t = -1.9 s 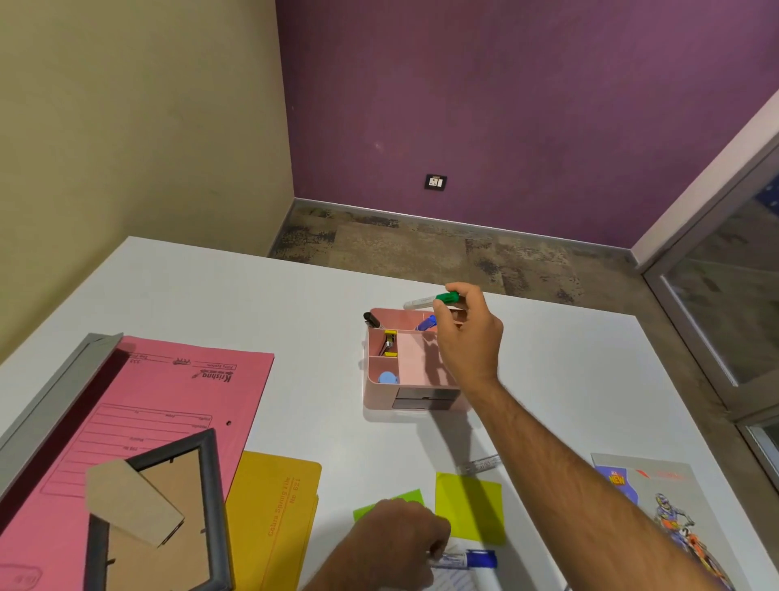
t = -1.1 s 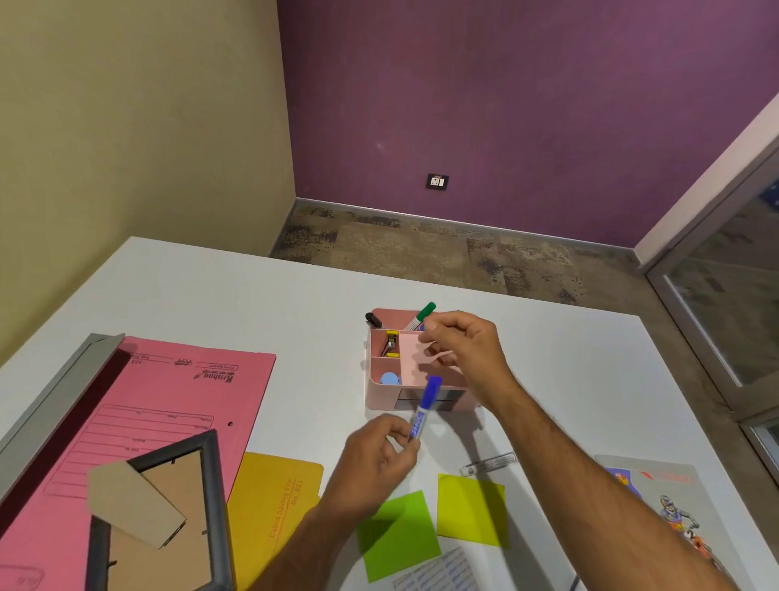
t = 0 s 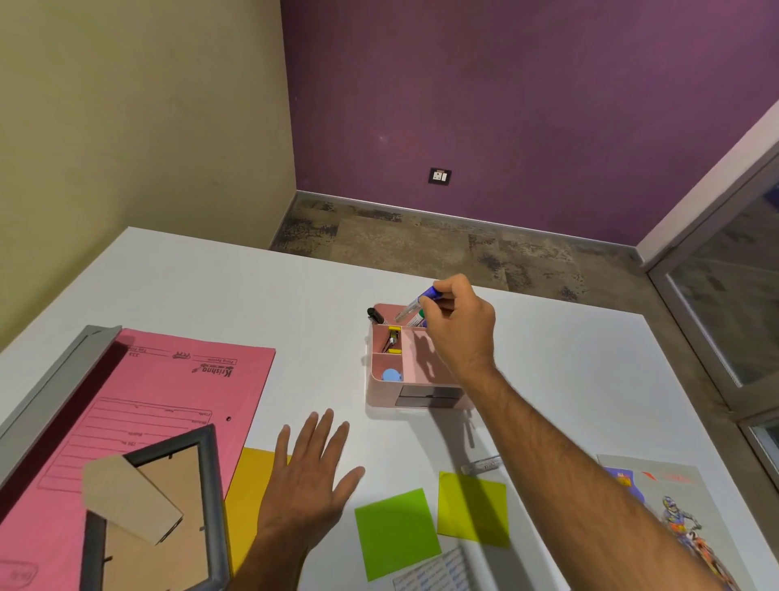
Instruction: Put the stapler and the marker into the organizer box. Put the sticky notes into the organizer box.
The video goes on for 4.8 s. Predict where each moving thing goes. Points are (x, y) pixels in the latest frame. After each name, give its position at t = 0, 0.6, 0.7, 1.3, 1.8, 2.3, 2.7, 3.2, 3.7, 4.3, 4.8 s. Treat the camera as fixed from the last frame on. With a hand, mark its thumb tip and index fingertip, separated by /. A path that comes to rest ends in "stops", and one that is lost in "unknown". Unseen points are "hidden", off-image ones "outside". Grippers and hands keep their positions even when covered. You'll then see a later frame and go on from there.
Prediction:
blue-capped marker: (416, 306) (413, 321) (419, 319) stops
blue-capped marker: (487, 463) (487, 463) (487, 463) (500, 462) (521, 436) (417, 386) (407, 311) (398, 296) (399, 318) (385, 310) (385, 310)
yellow sticky note pad: (473, 508) (473, 508) (473, 508) (473, 508) (473, 508) (473, 508) (473, 508) (473, 508) (473, 508) (496, 535) (495, 546)
left hand: (355, 467)/(342, 427) (355, 468)/(341, 428) (355, 468)/(341, 428) (355, 468)/(339, 432) (358, 454)/(347, 431) (436, 383)/(427, 365) (409, 289)/(398, 272) (403, 294)/(396, 282) (394, 328)/(402, 296) (411, 349)/(412, 325) (469, 467)/(460, 435)
right hand: (425, 297)/(434, 293) (441, 312)/(435, 302) (469, 311)/(464, 294) (509, 439)/(538, 445) (522, 415)/(545, 394) (422, 406)/(447, 357) (446, 460)/(455, 430) (443, 465)/(461, 429) (441, 468)/(460, 436) (463, 511)/(465, 462) (478, 507)/(490, 484)

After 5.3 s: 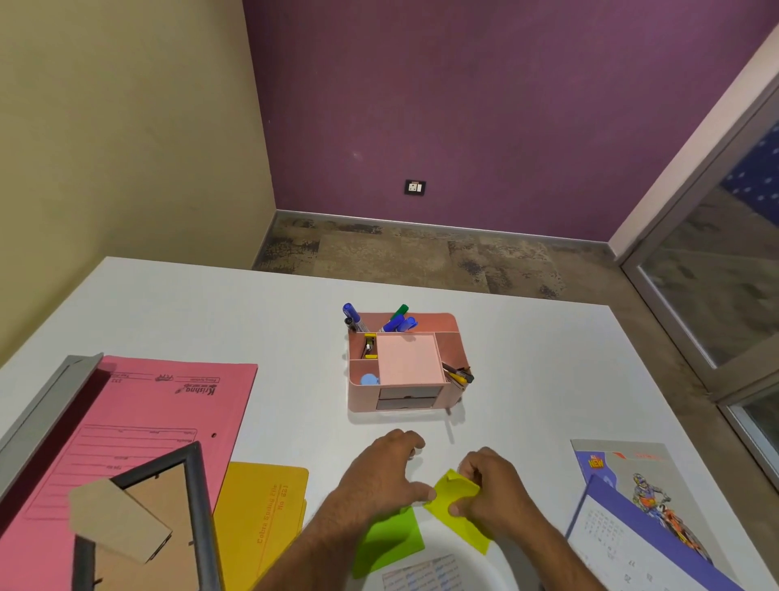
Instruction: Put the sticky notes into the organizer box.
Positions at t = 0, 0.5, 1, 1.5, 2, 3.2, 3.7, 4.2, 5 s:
yellow sticky note pad: (459, 509) (454, 402) (437, 293) (437, 322) (436, 312) stops
white patterned sticky note pad: (421, 576) (421, 576) (428, 554) (432, 542) (463, 401) (432, 321) stops
green sticky note pad: (389, 539) (389, 539) (389, 539) (389, 539) (389, 539) (383, 520) (401, 481) (434, 407) (443, 309)
left hand: (437, 494)/(425, 442) (430, 398)/(432, 393) (419, 297)/(421, 290) (413, 329)/(421, 319) (461, 345)/(448, 357) (411, 313)/(409, 311) (425, 326)/(415, 333) (429, 400)/(416, 392) (442, 312)/(447, 290)
right hand: (453, 520)/(469, 491) (440, 478)/(478, 413) (454, 540)/(443, 531) (450, 549)/(445, 526) (471, 423)/(477, 420) (399, 545)/(398, 483) (407, 504)/(424, 487) (434, 437)/(464, 435) (436, 472)/(453, 450)

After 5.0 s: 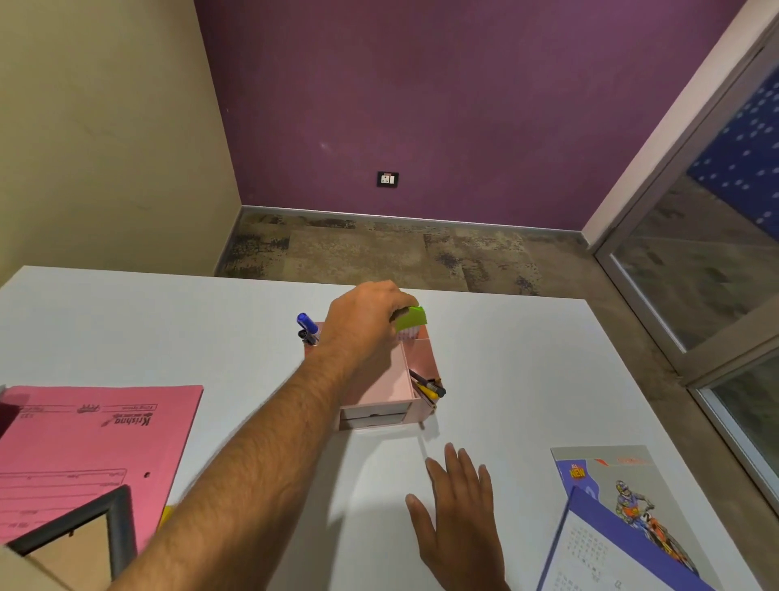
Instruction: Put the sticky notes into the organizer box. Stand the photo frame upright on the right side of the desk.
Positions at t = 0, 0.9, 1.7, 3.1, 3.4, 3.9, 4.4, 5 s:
green-capped marker: hidden hidden (343, 318) (335, 283) (335, 283) hidden hidden hidden
blue-capped marker: hidden hidden (350, 325) (344, 282) stops
blue-capped marker: (310, 327) hidden (302, 325) (300, 276) stops
yellow sticky note pad: (397, 324) (397, 324) (386, 317) (377, 282) stops
white patterned sticky note pad: (409, 333) hidden (382, 321) hidden hidden hidden hidden hidden
green sticky note pad: (408, 318) (395, 333) (381, 331) (374, 290) stops
pink desk organizer box: (383, 377) (383, 377) (352, 369) (346, 329) stops
black photo frame: (73, 554) (73, 554) (73, 554) (73, 554) (73, 554) (73, 554) outside (126, 562)
left hand: (407, 321)/(412, 295) (360, 307)/(352, 288) (297, 381)/(293, 362) (306, 408)/(272, 367) (274, 490)/(234, 432) outside outside outside
right hand: (407, 498)/(427, 468) (438, 464)/(438, 449) (435, 383)/(413, 363) (377, 418)/(410, 375) (342, 499)/(383, 432) outside/(265, 559) outside outside

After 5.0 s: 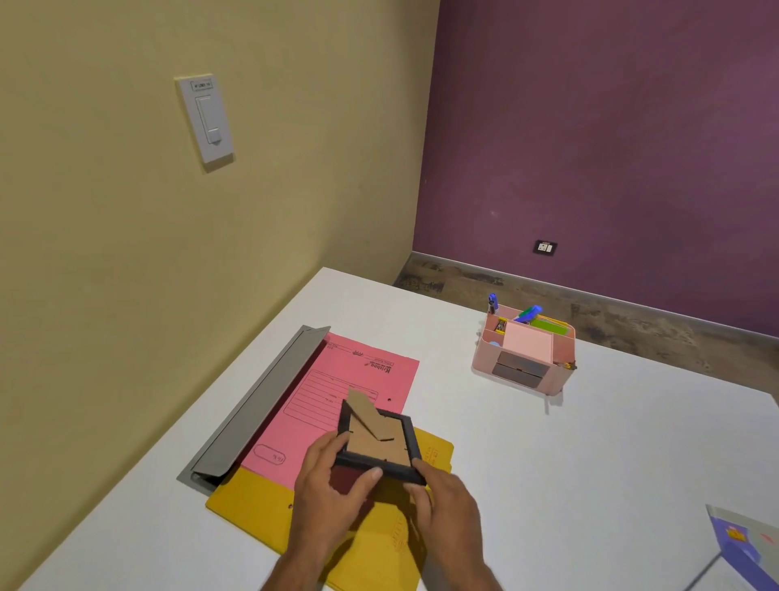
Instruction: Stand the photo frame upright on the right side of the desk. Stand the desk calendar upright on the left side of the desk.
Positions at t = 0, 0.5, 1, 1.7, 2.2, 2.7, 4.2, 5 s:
black photo frame: (379, 441) (438, 486) (467, 520) (576, 494) (775, 456) outside outside outside
spiral-bound desk calendar: (730, 574) (730, 574) (730, 574) (730, 574) (730, 574) (730, 574) (730, 574) outside
left hand: (379, 468)/(351, 436) (428, 454)/(428, 442) (453, 465)/(452, 460) (513, 444)/(511, 447) (648, 480)/(632, 448) (679, 475)/(657, 436) (682, 473)/(654, 432) outside/(683, 574)
right hand: (407, 478)/(412, 456) (480, 457)/(474, 457) (495, 487)/(476, 500) (607, 501)/(601, 490) outside outside outside outside

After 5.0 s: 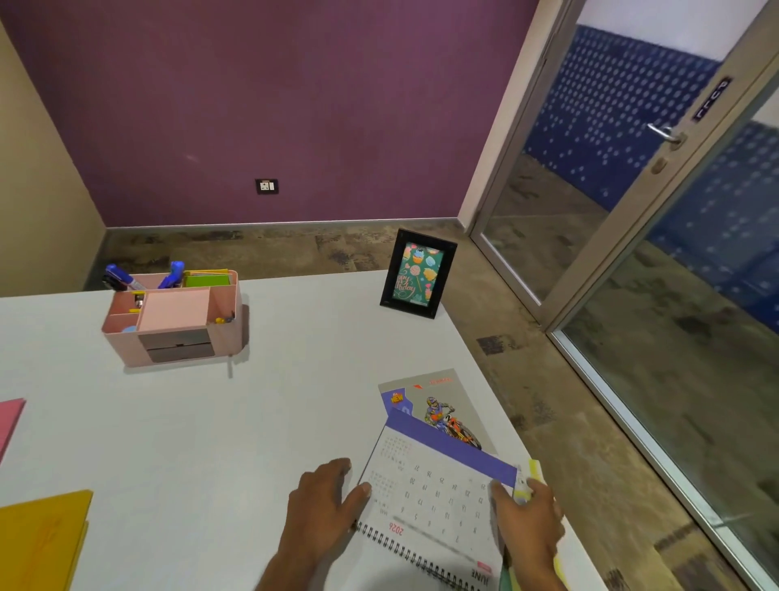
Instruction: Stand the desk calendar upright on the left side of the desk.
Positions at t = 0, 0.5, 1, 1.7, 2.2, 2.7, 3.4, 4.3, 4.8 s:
spiral-bound desk calendar: (433, 501) (434, 498) (375, 457) (228, 484) (222, 494) (228, 497) (112, 490) outside outside
left hand: (369, 485)/(352, 465) (383, 517)/(367, 490) (306, 486)/(302, 474) (106, 493)/(97, 488) (107, 538)/(70, 511) (129, 559)/(96, 544) outside outside outside
right hand: (496, 482)/(528, 486) (482, 505)/(487, 515) (445, 456)/(444, 452) (300, 448)/(302, 435) (292, 474)/(317, 435) (295, 493)/(302, 473) (210, 476)/(191, 457) outside outside

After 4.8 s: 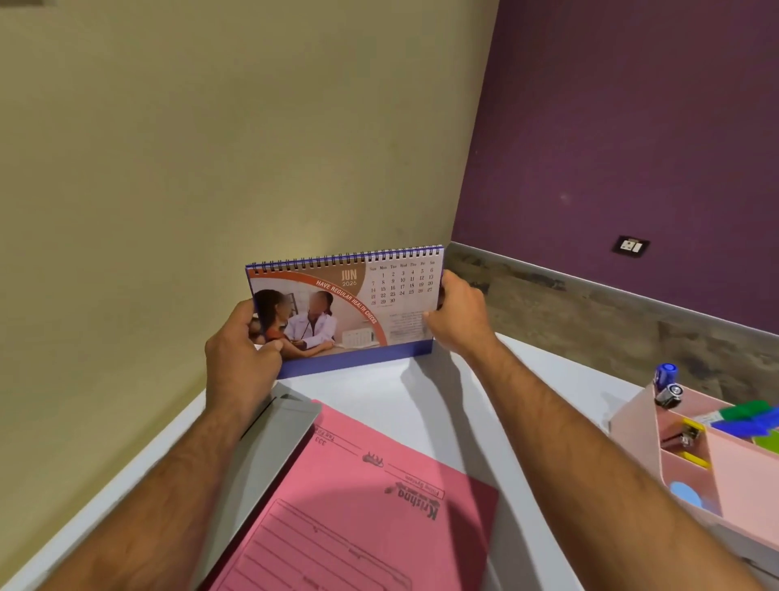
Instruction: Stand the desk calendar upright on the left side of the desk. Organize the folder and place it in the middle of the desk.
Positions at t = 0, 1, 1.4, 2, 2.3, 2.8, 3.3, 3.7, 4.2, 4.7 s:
pink paper folder: (353, 530) (353, 530) (353, 530) (353, 530) (307, 576) outside outside outside outside outside
left hand: (277, 349)/(274, 310) (368, 409)/(332, 351) outside/(470, 538) outside outside outside outside unknown
right hand: (431, 314)/(426, 287) (475, 370)/(524, 303) outside unknown

